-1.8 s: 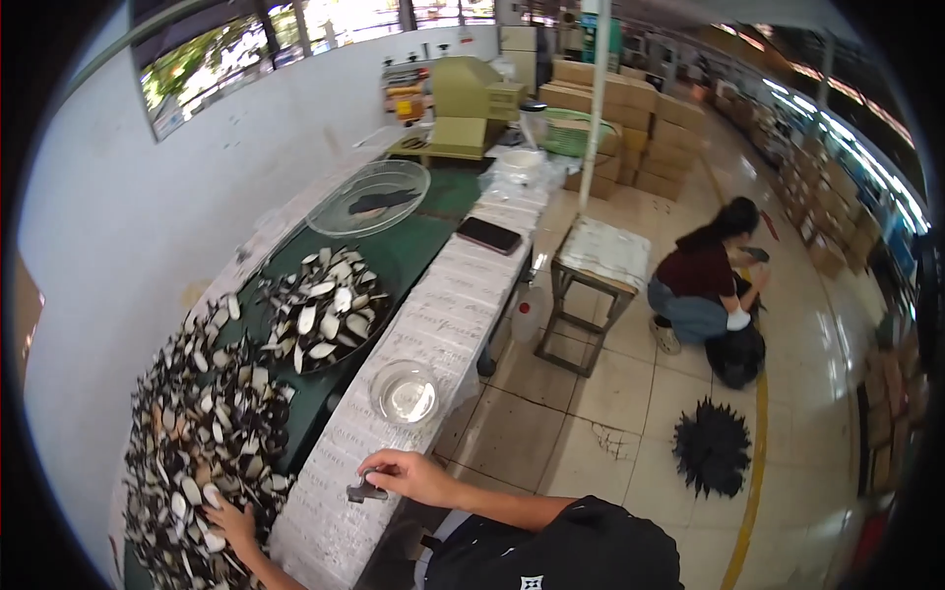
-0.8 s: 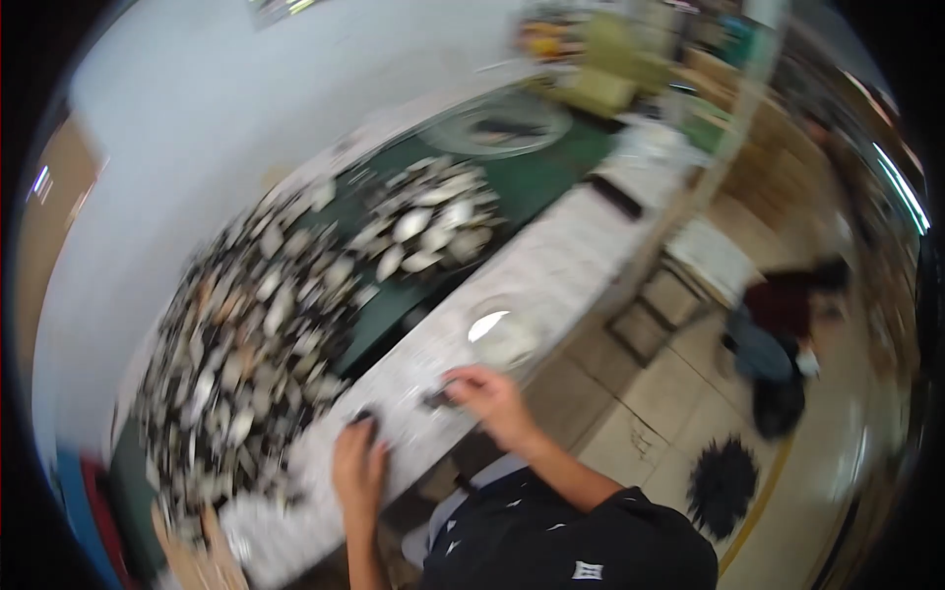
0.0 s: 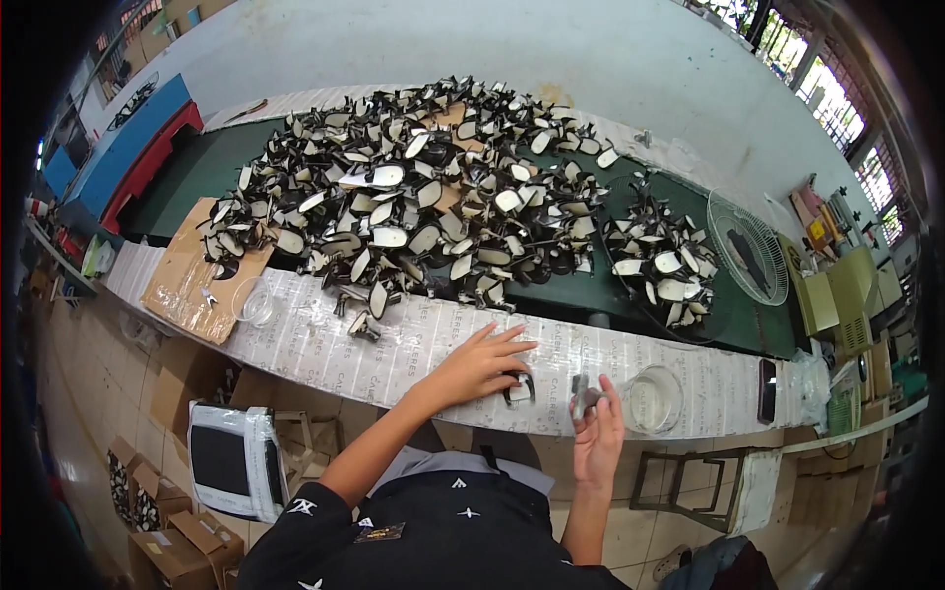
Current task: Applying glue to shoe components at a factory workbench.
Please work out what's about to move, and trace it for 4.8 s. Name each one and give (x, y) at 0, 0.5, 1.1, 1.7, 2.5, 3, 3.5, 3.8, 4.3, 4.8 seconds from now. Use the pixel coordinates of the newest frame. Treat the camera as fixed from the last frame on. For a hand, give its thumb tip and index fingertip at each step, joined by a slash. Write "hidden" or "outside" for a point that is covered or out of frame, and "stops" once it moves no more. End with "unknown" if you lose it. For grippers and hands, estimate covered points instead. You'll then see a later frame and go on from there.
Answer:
small gray metal hand tool: (583, 397) (546, 406) (544, 394) (515, 408) (538, 403) (516, 400) (538, 391) (539, 400) (519, 404) (546, 392)
black and cream shoe heel: (518, 388) (459, 360) (469, 364) (490, 388) stops
left hand: (515, 387)/(523, 373) (443, 366)/(450, 347) (459, 365)/(473, 355) (479, 393)/(490, 386) (484, 392)/(494, 389) (488, 398)/(491, 397) (482, 394)/(490, 392) (476, 386)/(491, 385) stops
right hand: (606, 399)/(601, 378) (566, 396)/(559, 383) (562, 403)/(559, 384) (524, 416)/(529, 395) (549, 408)/(547, 389) (528, 406)/(530, 386) (547, 400)/(552, 379) (549, 404)/(554, 384) (528, 407)/(533, 388) (555, 401)/(562, 382)

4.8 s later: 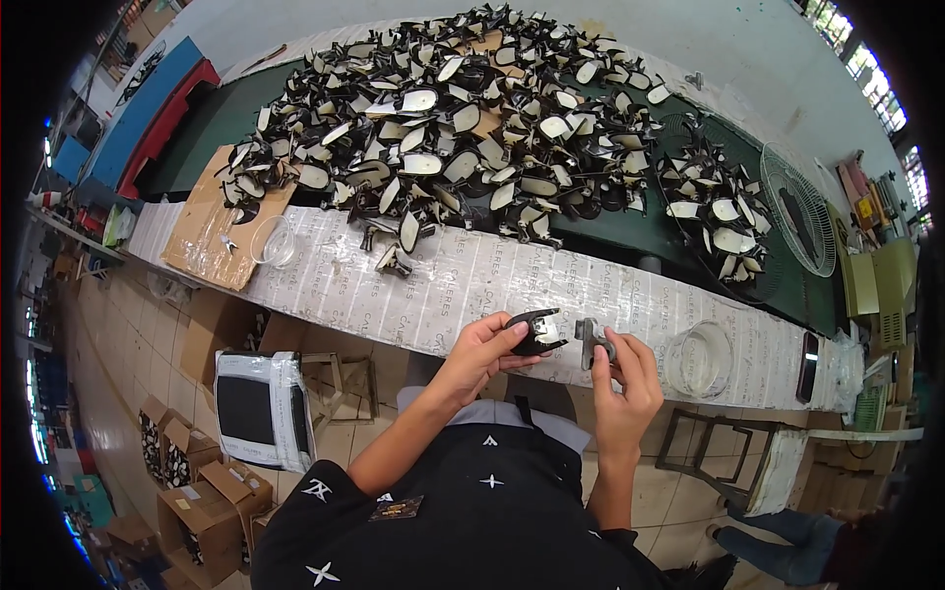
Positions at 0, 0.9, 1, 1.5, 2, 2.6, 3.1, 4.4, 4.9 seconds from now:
small gray metal hand tool: (592, 342) (593, 302) (591, 302) (582, 300) (590, 302) (590, 303) (593, 305) (555, 350) (561, 357)
black and cream shoe heel: (534, 332) (590, 403) (641, 371) hidden hidden hidden hidden hidden hidden
black and cream shoe heel: hidden hidden hidden hidden (460, 119) (535, 290) (546, 298) (527, 330) (532, 330)
left hand: (520, 325)/(534, 327) (572, 393)/(591, 381) (628, 362)/(645, 344) (550, 129)/(536, 100) (462, 141)/(457, 131) (515, 320)/(526, 303) (544, 296)/(537, 278) (516, 346)/(524, 322) (514, 341)/(524, 320)
right hand: (601, 353)/(610, 331) (611, 306)/(608, 291) (605, 302)/(603, 289) (600, 304)/(598, 290) (610, 305)/(606, 291) (611, 305)/(607, 291) (615, 306)/(610, 292) (564, 365)/(564, 345) (578, 361)/(578, 339)

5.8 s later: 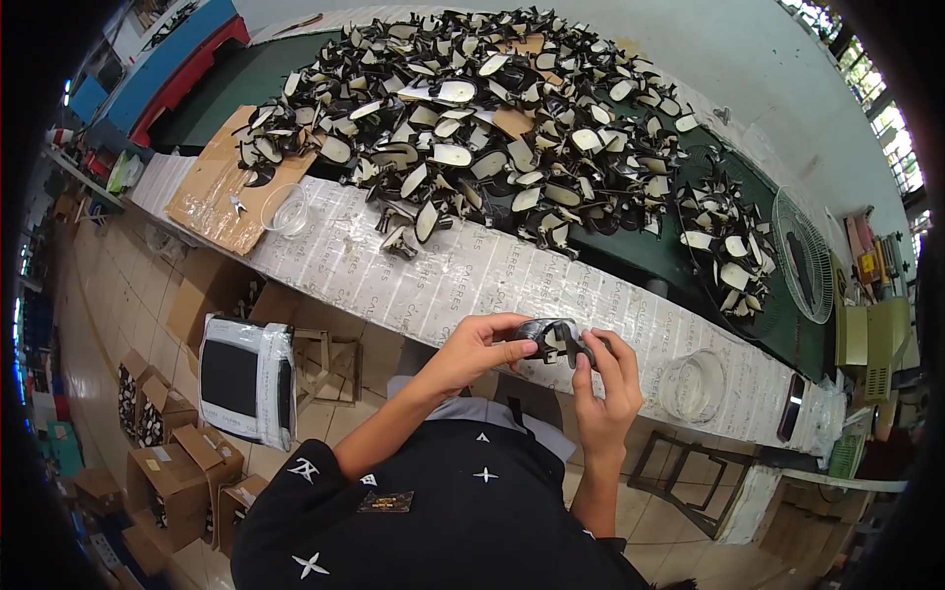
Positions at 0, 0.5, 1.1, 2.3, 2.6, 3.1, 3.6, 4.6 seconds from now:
small gray metal hand tool: (577, 348) (598, 355) (569, 355) (575, 359) (598, 354) (615, 337) (619, 335) (615, 311)
black and cream shoe heel: (546, 338) (544, 339) (542, 341) (541, 336) (542, 336) (636, 305) hidden hidden
left hand: (532, 348)/(542, 332) (528, 341)/(539, 333) (532, 350)/(539, 338) (529, 336)/(537, 333) (527, 333)/(537, 332) (622, 321)/(631, 295) (626, 184)/(624, 145) (478, 207)/(498, 209)
right hand: (581, 358)/(587, 335) (607, 365)/(615, 343) (579, 363)/(585, 342) (585, 366)/(593, 344) (607, 364)/(616, 345) (628, 340)/(630, 326) (629, 340)/(629, 325) (628, 312)/(627, 297)

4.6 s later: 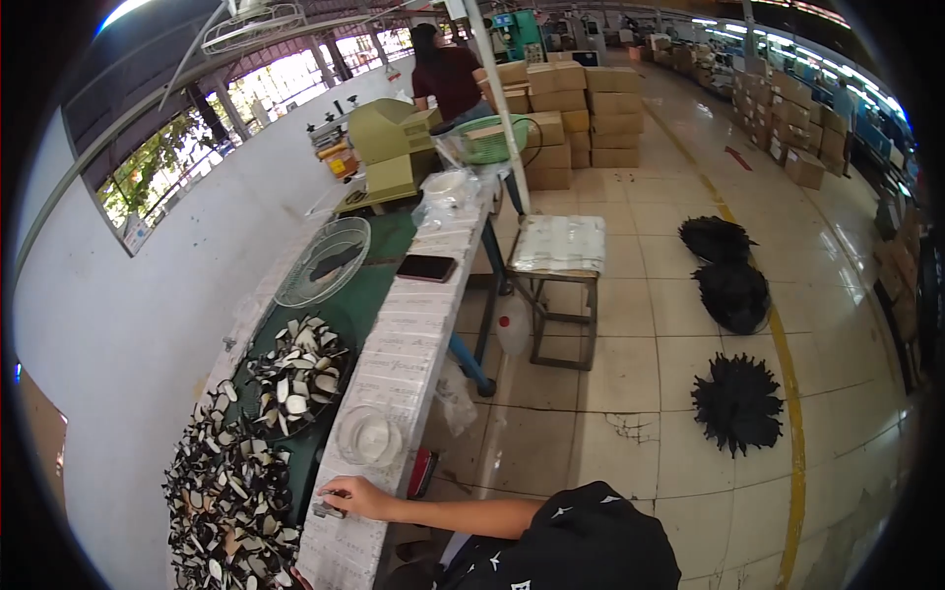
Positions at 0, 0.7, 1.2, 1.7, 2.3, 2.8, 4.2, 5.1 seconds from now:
small gray metal hand tool: (329, 507) (323, 506) (333, 505) (357, 573) (358, 567) (355, 560) (350, 556) (350, 545)
black and cream shoe heel: hidden outside outside (354, 586) (351, 575) stops
left hand: (285, 585)/(287, 572) outside outside outside/(342, 584) (353, 585)/(342, 573) (358, 586)/(346, 576) (353, 587)/(349, 579) (350, 589)/(352, 584)
right hand: (326, 500)/(320, 497) (323, 498)/(318, 496) (333, 496)/(326, 494) (364, 565)/(347, 559) (362, 561)/(348, 556) (358, 555)/(345, 548) (354, 551)/(338, 545) (354, 538)/(340, 531)

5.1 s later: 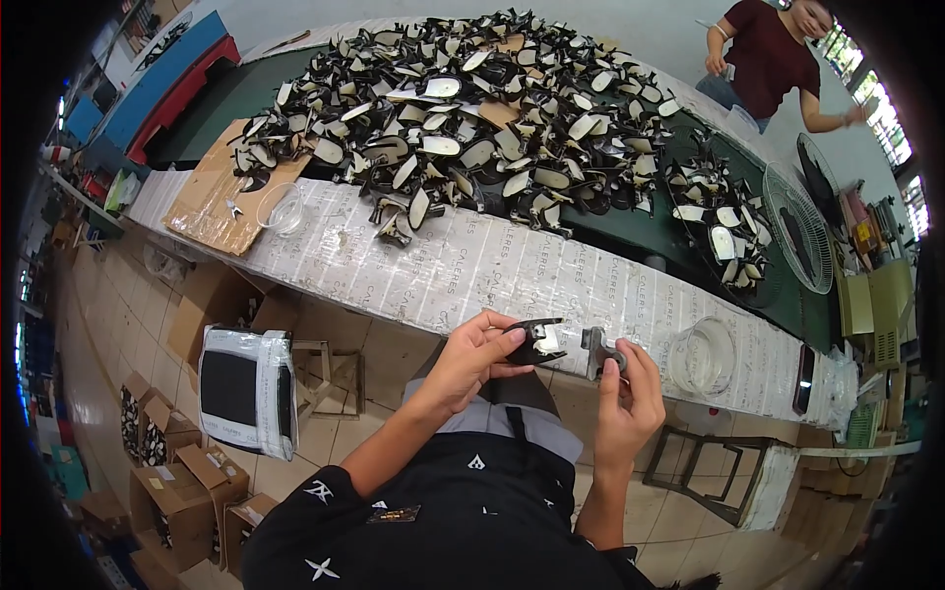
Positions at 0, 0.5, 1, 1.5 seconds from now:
small gray metal hand tool: (600, 354) (626, 359) (628, 360) (634, 359)
black and cream shoe heel: (534, 341) (546, 409) (559, 437) (559, 437)
left hand: (516, 332)/(518, 327) (520, 365)/(544, 366) (556, 395)/(568, 400) (557, 402)/(570, 401)
right hand: (613, 364)/(621, 344) (641, 365)/(643, 345) (651, 364)/(648, 346) (654, 366)/(654, 346)

